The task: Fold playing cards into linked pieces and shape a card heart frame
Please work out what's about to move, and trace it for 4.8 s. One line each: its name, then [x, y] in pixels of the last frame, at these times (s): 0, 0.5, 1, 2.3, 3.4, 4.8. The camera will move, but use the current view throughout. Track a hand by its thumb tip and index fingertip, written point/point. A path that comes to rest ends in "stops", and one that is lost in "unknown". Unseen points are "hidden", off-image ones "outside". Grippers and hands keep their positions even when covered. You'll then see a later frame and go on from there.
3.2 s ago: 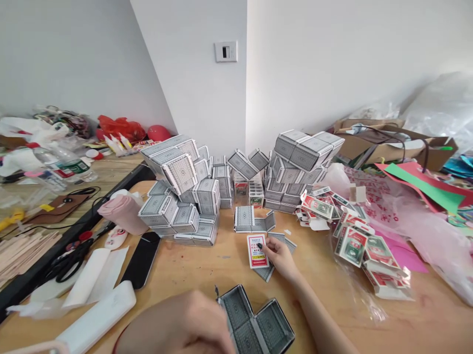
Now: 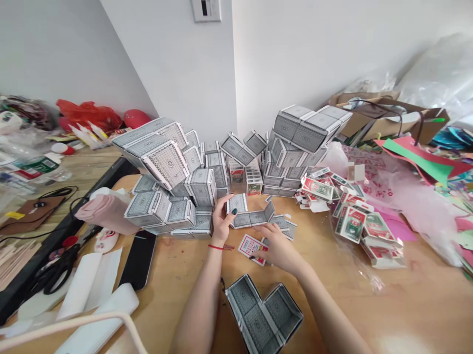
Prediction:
linked strip of grey folded cards: [251, 217] [247, 222] [247, 225] [251, 230] stops
playing card with red and yellow printed face: [253, 249] [259, 236] [288, 222] [291, 217] [289, 218] [284, 218]
left hand: [235, 211]/[232, 197] [226, 208]/[224, 192] [229, 211]/[229, 197] [237, 212]/[243, 211] stops
right hand: [254, 253]/[252, 230] [259, 239]/[259, 239] [300, 219]/[284, 215] [296, 217]/[294, 206] [293, 219]/[295, 206] [281, 226]/[286, 207]

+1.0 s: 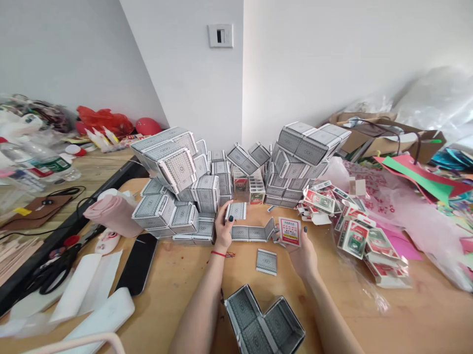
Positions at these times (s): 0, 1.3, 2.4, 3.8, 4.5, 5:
linked strip of grey folded cards: [249, 233] [253, 239] [251, 239] [252, 239] [252, 239] [259, 236]
playing card with red and yellow printed face: [290, 232] [293, 227] [291, 228] [286, 228] [277, 233] [286, 222]
left hand: [232, 217]/[232, 204] [240, 219]/[245, 219] [240, 221]/[246, 220] [241, 221]/[246, 221] [239, 219]/[246, 221] [243, 225]/[246, 207]
right hand: [302, 229]/[286, 225] [298, 228]/[296, 216] [295, 230]/[297, 217] [283, 236]/[288, 217] [273, 242]/[276, 224] [279, 240]/[291, 217]

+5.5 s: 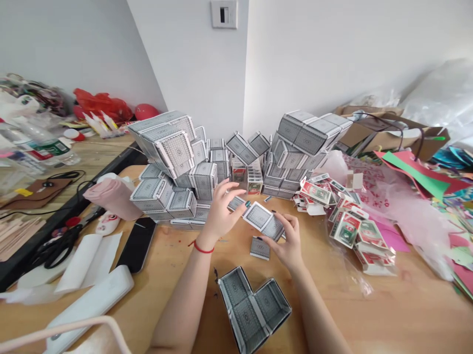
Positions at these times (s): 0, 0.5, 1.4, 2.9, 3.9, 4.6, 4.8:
linked strip of grey folded cards: [262, 221] [253, 213] [246, 214] [251, 210] [247, 213] [256, 213] [259, 211]
playing card with red and yellow printed face: [257, 215] [237, 207] [230, 203] [235, 202] [233, 203] [242, 195] [249, 190]
left hand: [244, 205]/[247, 193] [243, 203]/[239, 204] [239, 202]/[235, 200] [243, 197]/[242, 202] [241, 200]/[239, 205] [242, 201]/[243, 189] [249, 207]/[257, 195]
right hand: [263, 236]/[274, 214] [248, 227]/[262, 190] [245, 236]/[253, 194] [256, 226]/[255, 197] [258, 216]/[253, 218] [264, 212]/[258, 208] [265, 210]/[258, 199]

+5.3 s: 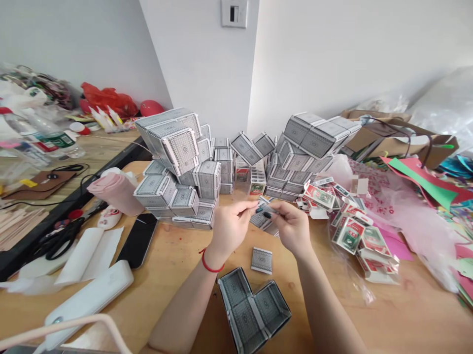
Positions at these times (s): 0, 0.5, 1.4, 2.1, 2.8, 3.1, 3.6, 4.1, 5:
linked strip of grey folded cards: [263, 217] [263, 218] [280, 227] [286, 232] [289, 221] [290, 209] [277, 202] [248, 199] [234, 197]
left hand: [254, 209]/[259, 204] [256, 205]/[255, 209] [238, 250]/[242, 231] [239, 210]/[245, 216] unknown
right hand: [269, 215]/[265, 211] [259, 218]/[266, 203] [322, 199]/[314, 193] [327, 193]/[314, 186] [347, 193]/[323, 186] [356, 194]/[334, 188] [312, 192]/[300, 185] [289, 193]/[285, 196] [270, 206]/[276, 197]

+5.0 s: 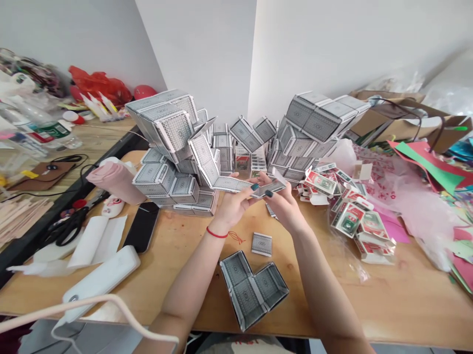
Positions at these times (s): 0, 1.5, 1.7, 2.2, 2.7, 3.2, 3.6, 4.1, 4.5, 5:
left hand: [252, 187]/[244, 176] [238, 182]/[248, 190] [237, 182]/[247, 190] [236, 182]/[245, 190] [236, 181]/[244, 190] [235, 181]/[243, 188] [235, 181]/[241, 190] [233, 180]/[239, 190] [235, 182]/[240, 191] [243, 189]/[244, 199]
right hand: [270, 192]/[276, 183] [281, 192]/[280, 191] [274, 193]/[273, 191] [271, 198]/[269, 196] [271, 199]/[270, 198] [268, 200]/[267, 200] [262, 203]/[263, 200] [228, 230]/[259, 188] [234, 225]/[258, 188] [243, 221]/[264, 181]

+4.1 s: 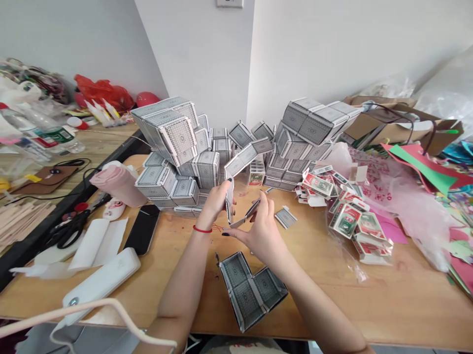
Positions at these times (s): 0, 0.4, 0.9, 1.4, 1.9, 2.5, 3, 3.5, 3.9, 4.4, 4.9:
linked strip of grey folded cards: [231, 195] [232, 195] [238, 190] [237, 186] [236, 187] [236, 186] [235, 186] [235, 185] stops
left hand: [232, 183]/[238, 192] [234, 184]/[239, 193] [242, 190]/[242, 200] [244, 192]/[245, 196] [242, 191]/[245, 191] [241, 189]/[246, 190] [241, 189]/[244, 189] [241, 188]/[243, 187] [241, 189]/[245, 189] [240, 187]/[243, 186] [238, 185]/[237, 181]
right hand: [227, 231]/[257, 190] [233, 226]/[256, 189] [241, 221]/[262, 183] [246, 216]/[252, 186] [246, 214]/[255, 183] [246, 214]/[256, 182] [254, 204]/[259, 181] [263, 195]/[265, 178] [261, 193]/[262, 190] [261, 192]/[260, 189] [260, 193]/[258, 191]

